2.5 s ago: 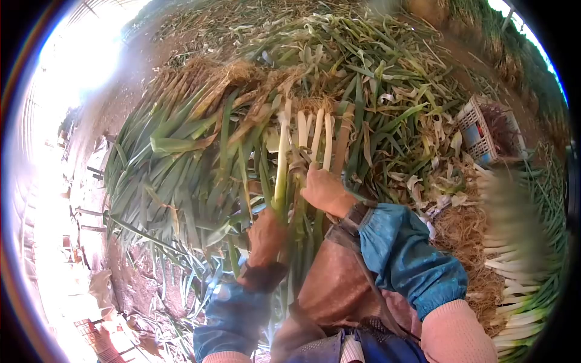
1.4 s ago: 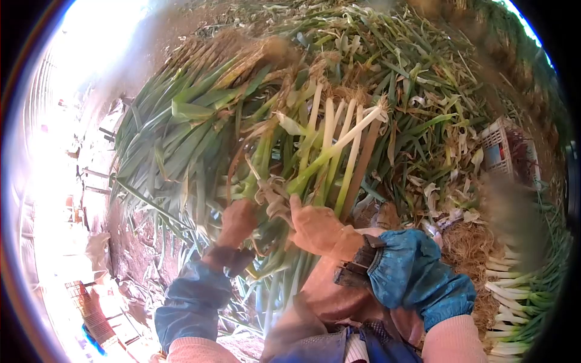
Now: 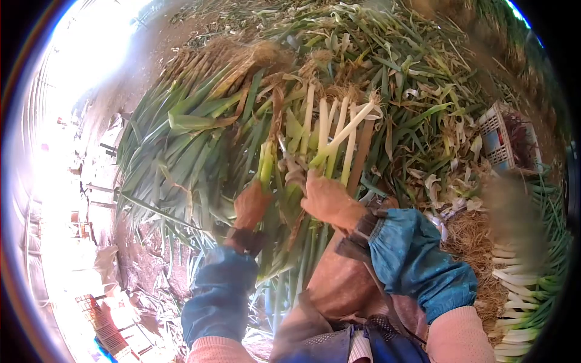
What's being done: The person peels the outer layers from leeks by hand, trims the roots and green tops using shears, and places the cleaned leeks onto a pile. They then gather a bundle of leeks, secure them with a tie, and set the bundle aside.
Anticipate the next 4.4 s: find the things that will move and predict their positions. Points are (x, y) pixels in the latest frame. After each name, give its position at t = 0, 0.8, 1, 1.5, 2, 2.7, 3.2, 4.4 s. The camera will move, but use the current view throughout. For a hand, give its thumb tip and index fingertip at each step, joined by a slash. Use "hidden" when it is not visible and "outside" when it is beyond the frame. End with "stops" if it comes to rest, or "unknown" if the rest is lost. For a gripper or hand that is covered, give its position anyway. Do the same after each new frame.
air nozzle peeling tool wrapped in cloth: (293, 169) (293, 174) (292, 171) (308, 167) (325, 149) (305, 151) (303, 162) (317, 152)
leek with curved white stalk: (265, 172) (286, 213) (294, 223) (292, 186) (305, 171) stops
thick leek: hidden hidden hidden hidden (257, 138) (259, 133) (268, 154) (300, 171)
left hand: (273, 193)/(261, 190) (291, 236)/(276, 231) (296, 242)/(282, 238) (290, 205)/(280, 196) (277, 208)/(267, 193) (258, 149)/(247, 145) (256, 178)/(253, 177) (294, 229)/(293, 221)
right hand: (308, 199)/(316, 183) (307, 199)/(315, 183) (305, 194)/(312, 185) (322, 198)/(331, 182) (337, 178)/(347, 163) (316, 178)/(325, 163) (315, 190)/(323, 173) (326, 178)/(335, 165)

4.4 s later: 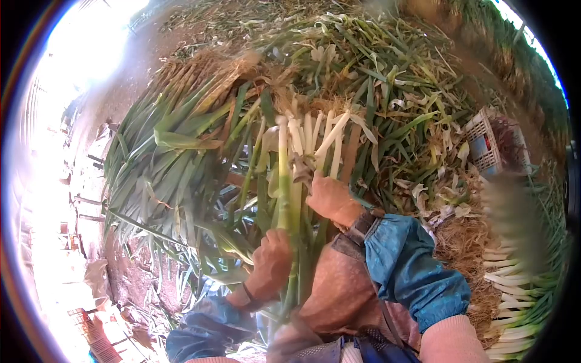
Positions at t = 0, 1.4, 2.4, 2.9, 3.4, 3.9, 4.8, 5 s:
air nozzle peeling tool wrapped in cloth: (302, 170) (311, 167) (304, 196) (313, 187) (329, 158) (317, 158) (253, 188) (261, 204)
thick leek: (284, 195) (308, 190) (308, 190) (308, 190) (303, 183) (302, 174) (297, 177) (297, 177)
thin leek: (253, 159) (252, 155) (277, 200) (291, 198) hidden hidden (295, 152) (295, 152)
leek with broad green leaves: hidden hidden hidden hidden hidden hidden (224, 179) (252, 178)
left hand: (281, 248)/(279, 240) (249, 165)/(249, 166) (288, 225)/(287, 224) (287, 232)/(286, 231) (296, 205)/(294, 206) (297, 203)/(294, 206) (223, 235)/(215, 225) (257, 261)/(241, 243)
right hand: (312, 195)/(320, 182) (319, 198)/(330, 181) (321, 230)/(330, 202) (324, 216)/(334, 200) (337, 183)/(345, 174) (324, 184)/(334, 172) (274, 231)/(282, 202) (281, 237)/(288, 214)

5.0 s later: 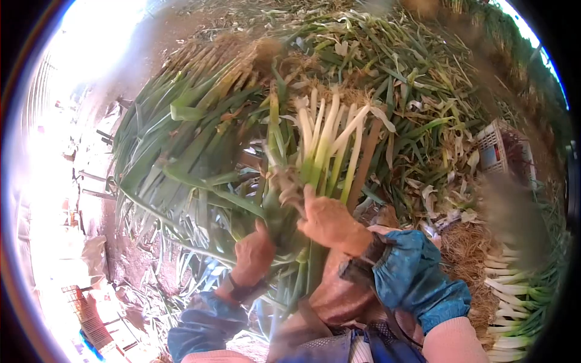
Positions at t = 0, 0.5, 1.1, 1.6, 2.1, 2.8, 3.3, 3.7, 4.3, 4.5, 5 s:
air nozzle peeling tool wrapped in cloth: (286, 184) (310, 175) (294, 200) (292, 192) (300, 190) (301, 181) (309, 183) (321, 172) (325, 163) (335, 163) (324, 184)
leek with broad green leaves: (275, 159) (274, 160) (272, 164) (272, 168) (279, 168) (271, 176) (280, 177) (297, 157) (308, 175) (314, 176) (293, 149)
left hand: (273, 244)/(257, 224) (261, 161)/(264, 153) (274, 179)/(264, 176) (271, 193)/(261, 185) (272, 198)/(273, 189) (260, 196)/(256, 191) (271, 199)/(267, 195) (284, 173)/(279, 169) (294, 198)/(289, 193) (299, 202)/(293, 194) (286, 165)/(281, 163)
right hand: (303, 219)/(313, 196) (321, 204)/(332, 187) (313, 237)/(321, 217) (307, 220)/(315, 204) (311, 220)/(323, 205) (315, 209)/(323, 198) (320, 216)/(333, 195) (328, 203)/(342, 183) (331, 190)/(343, 176) (340, 191)/(352, 175) (333, 213)/(345, 191)

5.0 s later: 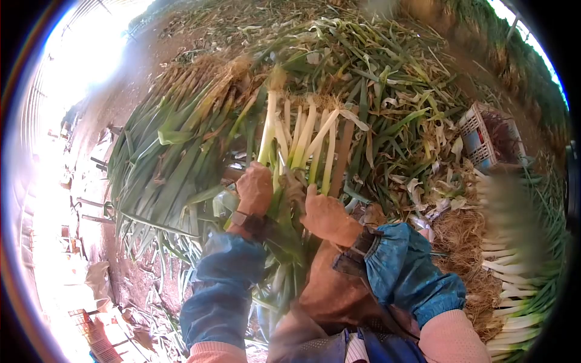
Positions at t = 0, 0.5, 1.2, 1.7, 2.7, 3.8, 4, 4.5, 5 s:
air nozzle peeling tool wrapped in cloth: (295, 188) (295, 178) (297, 162) (295, 163) (260, 178) (249, 185) (248, 185) (257, 208) (265, 198)
leek with broad green leaves: (263, 159) (272, 177) (276, 188) (276, 178) stops
long leek with loose outer leaf: hidden hidden hidden hidden (206, 150) (206, 150) (206, 150) (232, 186) (242, 171)
left hand: (262, 174)/(256, 174) (267, 196)/(263, 195) (279, 215)/(272, 207) (182, 187)/(168, 178) (190, 175)/(185, 174) (215, 174)/(216, 172) (221, 186)/(221, 180) (234, 197)/(223, 192) (245, 185)/(236, 183)
right hand: (306, 214)/(316, 192) (306, 204)/(317, 184) (307, 188)/(319, 172) (304, 193)/(316, 176) (274, 209)/(284, 190) (266, 213)/(273, 193) (265, 218)/(274, 195) (277, 239)/(284, 220) (283, 229)/(292, 211)

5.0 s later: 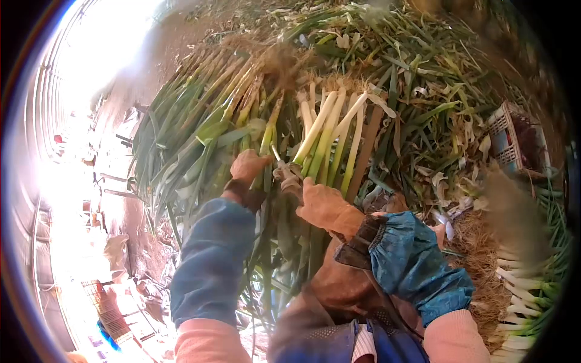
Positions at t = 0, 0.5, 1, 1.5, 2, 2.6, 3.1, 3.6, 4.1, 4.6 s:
air nozzle peeling tool wrapped in cloth: (287, 176) (288, 176) (276, 197) (275, 186) (300, 163) (307, 155) (278, 169) (273, 196) (276, 197) (264, 239)
long leek with loose outer leaf: (265, 148) (262, 155) (246, 190) (245, 206) (255, 132) (310, 179) stops
small slim leek: hidden hidden hidden hidden hidden (244, 140) (245, 149) (250, 191) (256, 199) (242, 222)
left hand: (268, 163)/(260, 161) (260, 174)/(250, 168) (246, 212)/(236, 201) (248, 238)/(238, 222) (256, 157)/(249, 146) (251, 147)/(242, 146) (248, 162)/(239, 158) (253, 210)/(244, 204) (261, 209)/(258, 210) (251, 228)/(246, 220)
right hand: (301, 209)/(313, 192) (300, 206)/(311, 189) (295, 228)/(302, 208) (293, 212)/(300, 197) (313, 197)/(325, 181) (313, 187)/(328, 171) (291, 206)/(304, 185) (290, 227)/(299, 206) (293, 228)/(302, 204) (290, 272)/(296, 248)

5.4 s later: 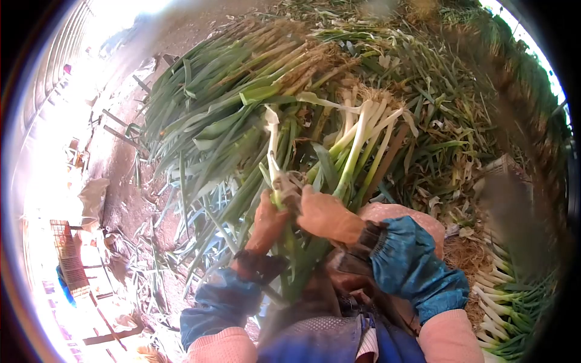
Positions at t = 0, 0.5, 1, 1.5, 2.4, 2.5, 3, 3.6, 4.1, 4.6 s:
air nozzle peeling tool wrapped in cloth: (289, 189) (310, 175) (465, 210) hidden hidden hidden hidden hidden hidden hidden
long leek with loose outer leaf: (346, 177) (346, 177) (346, 177) (346, 177) (346, 177) (346, 177) (346, 177) (365, 156) hidden hidden
small slim leek: (276, 186) (287, 199) (334, 137) (340, 138) (359, 144) (358, 145) (349, 138) hidden hidden hidden
peeled green leek leaf: hidden hidden hidden hidden (331, 148) (333, 140) (362, 86) (364, 101) (375, 99) (390, 57)
bundle of peeled leeks: hidden hidden hidden hidden (365, 141) (365, 141) (365, 141) (372, 143) (376, 144) (384, 135)
left hand: (289, 207)/(273, 191) (295, 216)/(286, 206) (338, 144)/(329, 136) (343, 154)/(336, 145) (356, 161)/(351, 146) (355, 162)/(351, 145) (360, 159)/(344, 142) (356, 144)/(361, 140) (355, 138)/(355, 144) (354, 122)/(356, 132)
right hand: (304, 215)/(312, 198) (319, 206)/(330, 190) (459, 219)/(460, 222) (447, 201)/(453, 197) (338, 140)/(336, 141) (340, 117)/(344, 120) (405, 40)/(411, 30) (377, 133)/(368, 142) (374, 136)/(364, 137) (377, 130)/(369, 126)

